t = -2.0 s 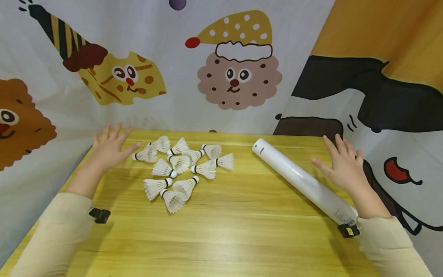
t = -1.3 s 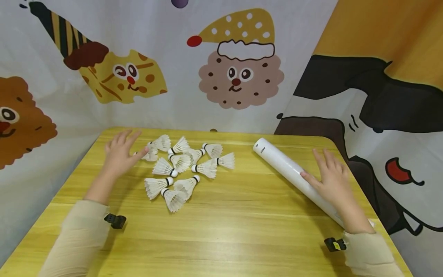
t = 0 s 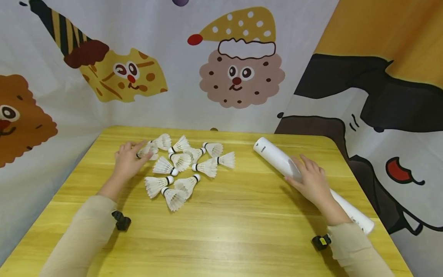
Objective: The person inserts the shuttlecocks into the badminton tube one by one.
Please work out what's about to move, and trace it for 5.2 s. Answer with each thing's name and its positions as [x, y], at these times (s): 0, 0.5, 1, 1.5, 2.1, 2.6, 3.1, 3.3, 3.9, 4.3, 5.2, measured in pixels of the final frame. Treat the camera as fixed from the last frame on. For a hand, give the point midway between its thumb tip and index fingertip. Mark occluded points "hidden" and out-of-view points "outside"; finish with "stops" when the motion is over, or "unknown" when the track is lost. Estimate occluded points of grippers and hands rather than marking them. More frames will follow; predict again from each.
white badminton tube: [310, 184] [310, 184] [311, 184] [313, 187] [314, 187] [312, 183] [307, 182] [305, 182] [301, 184] [300, 184] [293, 187]
white feather shuttlecock: [149, 152] [149, 151] [149, 153] [146, 154] [142, 153] [142, 151] [149, 149] [153, 149] [167, 149] [178, 152] [204, 163]
left hand: [149, 147] [152, 149] [146, 149] [138, 149] [130, 148] [129, 147] [136, 146] [139, 146] [153, 145] [166, 145] [192, 155]
right hand: [290, 168] [289, 170] [292, 171] [294, 172] [295, 173] [295, 172] [290, 173] [289, 175] [286, 179] [286, 181] [280, 187]

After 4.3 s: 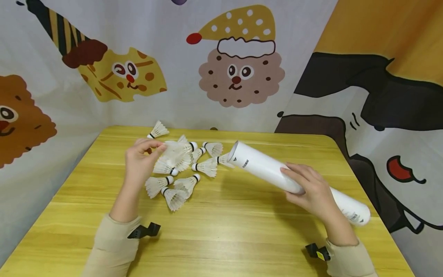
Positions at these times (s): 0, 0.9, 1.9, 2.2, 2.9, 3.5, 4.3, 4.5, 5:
white badminton tube: [300, 184] [293, 187] [284, 189] stops
white feather shuttlecock: [178, 152] [204, 163] [212, 172] [212, 173] hidden hidden hidden hidden hidden
left hand: [165, 145] [191, 155] [214, 164] [218, 166] [218, 169] [218, 169] [197, 155] [184, 150] [163, 149]
right hand: [286, 180] [280, 187] [274, 193] [274, 193] [271, 194] [271, 195] [272, 193] stops

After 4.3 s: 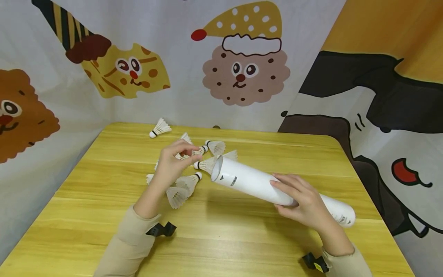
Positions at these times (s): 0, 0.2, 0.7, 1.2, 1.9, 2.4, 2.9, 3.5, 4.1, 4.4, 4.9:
white feather shuttlecock: [168, 164] [168, 164] [168, 164] [168, 164] [168, 164] [170, 162] [170, 162] [171, 156] [182, 148] [186, 147] [200, 153]
left hand: [200, 154] [187, 148] [165, 146] [160, 150] [160, 158] [162, 161] [162, 160] [162, 155] [166, 151] [171, 152] [184, 157]

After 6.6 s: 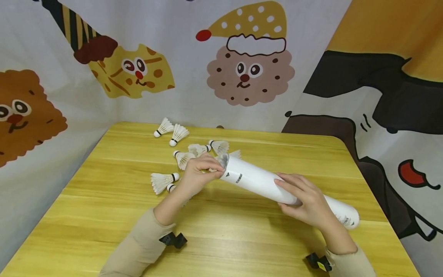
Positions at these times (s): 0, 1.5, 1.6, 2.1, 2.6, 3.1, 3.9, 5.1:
left hand: [224, 173] [200, 158] [196, 155] [177, 138] [173, 127] [181, 126] [176, 130] [168, 129]

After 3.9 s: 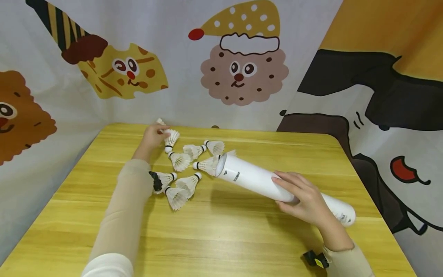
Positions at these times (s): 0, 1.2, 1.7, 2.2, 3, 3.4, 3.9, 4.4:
white feather shuttlecock: [171, 139] [171, 132] [188, 140] [208, 152] [220, 161] hidden hidden hidden
left hand: [170, 130] [162, 130] [177, 140] [197, 157] [223, 170] [224, 174] [221, 176] [193, 146]

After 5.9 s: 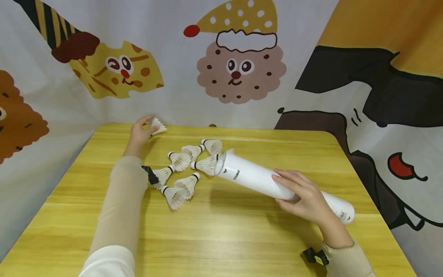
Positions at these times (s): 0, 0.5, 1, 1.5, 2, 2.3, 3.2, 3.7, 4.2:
white feather shuttlecock: [158, 127] [159, 126] [160, 129] [161, 129] [163, 127] [165, 126] [191, 132] [210, 146] [218, 152]
left hand: [156, 121] [158, 122] [161, 124] [162, 122] [162, 119] [163, 119] [183, 132] [201, 148] [212, 156]

